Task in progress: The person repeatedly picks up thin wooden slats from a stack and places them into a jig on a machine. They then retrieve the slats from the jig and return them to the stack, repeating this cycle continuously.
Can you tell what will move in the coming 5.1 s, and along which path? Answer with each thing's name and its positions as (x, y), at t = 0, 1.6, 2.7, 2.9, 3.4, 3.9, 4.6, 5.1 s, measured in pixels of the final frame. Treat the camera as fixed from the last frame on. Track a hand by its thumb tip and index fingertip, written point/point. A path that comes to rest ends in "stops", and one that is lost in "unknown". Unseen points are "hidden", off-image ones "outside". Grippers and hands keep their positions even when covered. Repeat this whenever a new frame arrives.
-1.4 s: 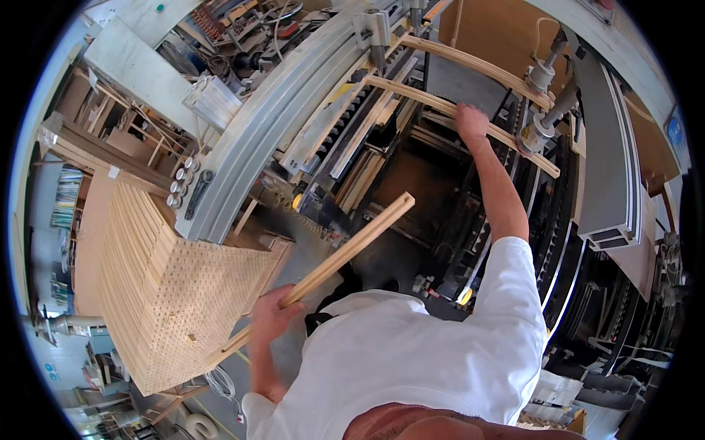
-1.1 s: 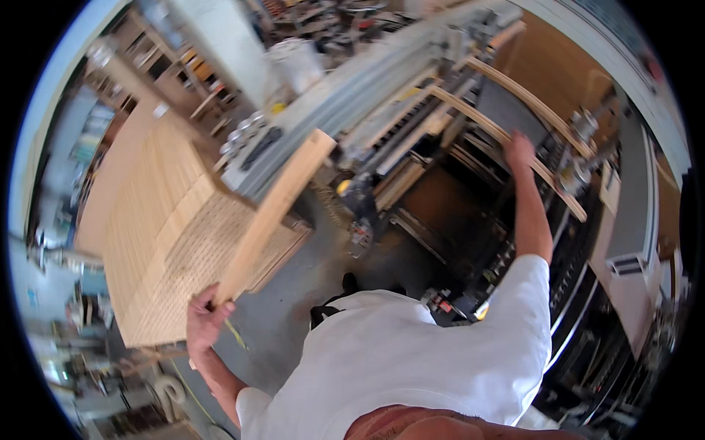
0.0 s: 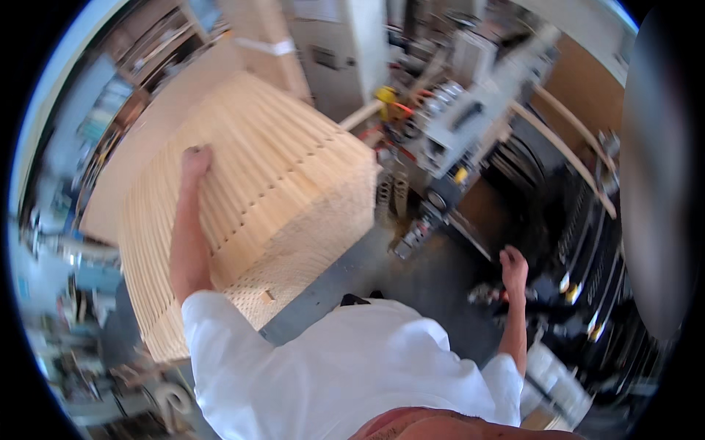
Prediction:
thin wooden slat: (573, 157) (573, 157) (537, 241) (515, 249) (496, 255) (495, 257) (335, 218) (190, 212)
thin wooden slat: hidden (538, 418) (587, 206) (564, 178) (565, 159) (562, 157) stops
left hand: (210, 145)/(204, 156) (543, 196)/(544, 185) (523, 257)/(525, 250) (504, 268)/(505, 260) (488, 275)/(486, 265) (479, 276)/(478, 265) (294, 317)/(276, 299) (187, 181)/(179, 194)
right hand: (504, 254)/(508, 248) (527, 426)/(535, 423) (584, 210)/(586, 198) (559, 177)/(559, 167) (560, 158)/(561, 153) (558, 155)/(558, 152) (545, 154)/(546, 147) (420, 256)/(421, 248)

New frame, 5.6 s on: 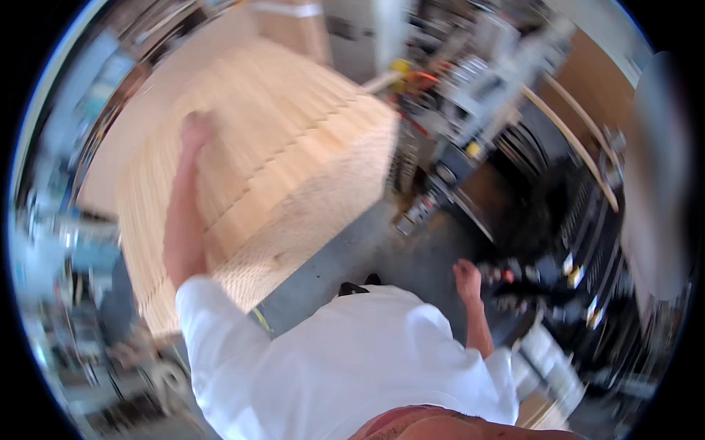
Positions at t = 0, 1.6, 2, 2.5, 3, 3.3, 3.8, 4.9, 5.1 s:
thin wooden slat: (577, 145) (577, 145) (577, 163) (528, 229) (492, 242) (489, 236) (470, 235) (205, 183) (213, 151)
left hand: (202, 115)/(193, 115) (559, 176)/(563, 165) (571, 166)/(577, 159) (524, 242)/(533, 236) (481, 251)/(487, 239) (481, 249)/(484, 237) (473, 246)/(473, 229) (202, 160)/(198, 170) (214, 135)/(207, 145)
right hand: (456, 267)/(460, 261) (529, 416)/(536, 415) (584, 328)/(594, 317) (582, 184)/(581, 171) (574, 154)/(576, 151) (570, 147)/(570, 147) (572, 144)/(573, 142) (486, 210)/(487, 204) (487, 235)/(490, 229)

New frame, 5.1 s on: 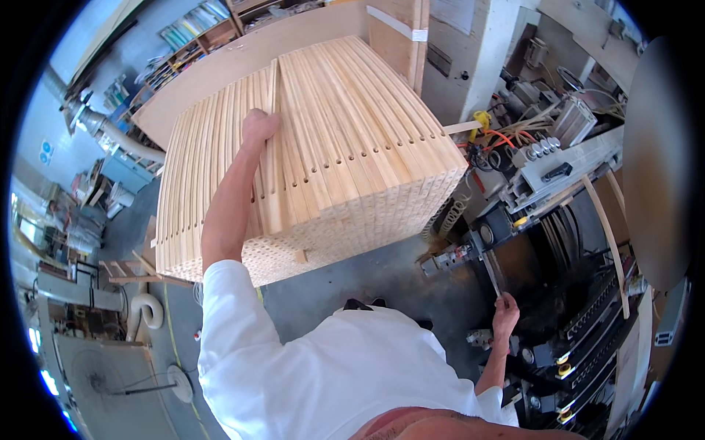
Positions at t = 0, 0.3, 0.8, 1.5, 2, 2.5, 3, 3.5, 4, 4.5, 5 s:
thin wooden slat: hidden hidden hidden outside outside (594, 345) (604, 251) (606, 245) (610, 238) (612, 226) (611, 240)
left hand: (276, 115)/(266, 121) (263, 103)/(255, 99) (479, 315)/(482, 308) (507, 355)/(509, 349) (595, 254)/(604, 241) (580, 284)/(585, 280) (526, 310)/(533, 302) (494, 306)/(495, 293) (488, 312)/(490, 294) (357, 305)/(348, 277) (232, 151)/(226, 158)
right hand: (501, 299)/(505, 294) (494, 328)/(499, 323) (495, 431)/(502, 432) outside outside (594, 357)/(603, 346) (604, 252)/(606, 246) (605, 242)/(607, 242) (608, 238)/(611, 236) (612, 226)/(617, 225) (523, 263)/(527, 256)

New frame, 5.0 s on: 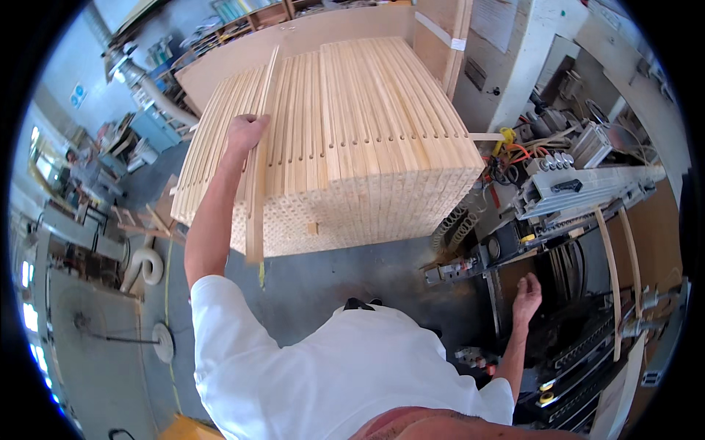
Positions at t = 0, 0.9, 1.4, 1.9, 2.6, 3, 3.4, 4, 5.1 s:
thin wooden slat: (614, 280) (614, 280) (614, 280) (614, 280) (607, 287) (544, 324) (515, 320) (494, 317) (269, 138)
thin wooden slat: hidden hidden outside outside (541, 432) (595, 342) (605, 291) (607, 290) (614, 277)
left hand: (266, 118)/(259, 125) (370, 128)/(371, 120) (458, 374)/(460, 370) (505, 351)/(508, 345) (601, 290)/(609, 285) (538, 338)/(546, 337) (509, 332)/(518, 328) (487, 324)/(495, 318) (273, 147)/(271, 140)
right hand: (523, 280)/(528, 275) (479, 398)/(485, 397) outside outside outside (595, 344)/(601, 335) (605, 285)/(607, 283) (607, 282)/(608, 283) (589, 274)/(592, 269)

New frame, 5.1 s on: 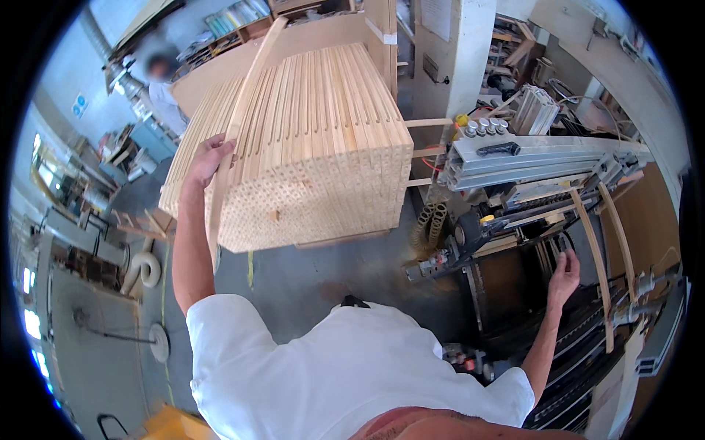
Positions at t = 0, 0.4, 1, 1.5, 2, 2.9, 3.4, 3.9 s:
thin wooden slat: (231, 137) (255, 126) hidden hidden hidden hidden hidden hidden
thin wooden slat: (600, 267) (600, 267) (600, 267) (600, 267) (600, 267) (590, 268) (497, 306) (464, 290)
thin wooden slat: hidden hidden hidden outside outside (537, 407) (587, 295) (599, 272)
left hand: (235, 145)/(235, 140) (263, 108)/(253, 114) (268, 74)/(269, 67) (402, 342)/(408, 338) (445, 317)/(450, 313) (583, 275)/(591, 270) (491, 320)/(501, 314) (452, 297)/(456, 284)
right hand: (563, 255)/(568, 250) (490, 310)/(497, 306) (447, 387)/(455, 385) outside outside (511, 424)/(529, 419) (582, 294)/(587, 284) (594, 268)/(597, 267)

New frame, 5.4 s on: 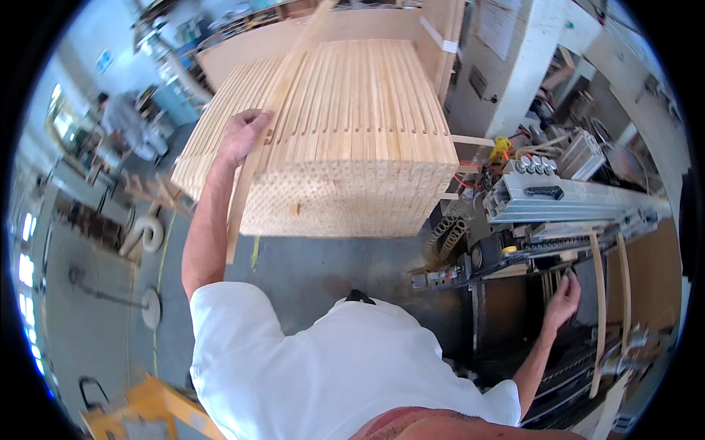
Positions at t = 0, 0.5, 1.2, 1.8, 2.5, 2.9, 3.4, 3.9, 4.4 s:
thin wooden slat: (262, 126) (288, 101) hidden hidden hidden hidden hidden hidden hidden
thin wooden slat: (601, 313) (601, 313) (601, 313) (601, 313) (600, 315) (564, 334) (494, 330) (471, 328) (452, 302)
thin wooden slat: hidden hidden hidden outside outside (538, 426) (589, 325) (597, 313) (597, 311)
left hand: (270, 114)/(270, 118) (300, 85)/(289, 94) (427, 268)/(433, 265) (442, 376)/(446, 371) (588, 325)/(603, 314) (557, 345)/(564, 340) (486, 345)/(497, 344) (461, 335)/(471, 332) (446, 313)/(456, 306)
right hand: (565, 281)/(571, 275) (481, 325)/(487, 323) outside outside outside (524, 439)/(540, 432) (586, 319)/(591, 309) (597, 306)/(598, 305) (596, 307)/(600, 303)

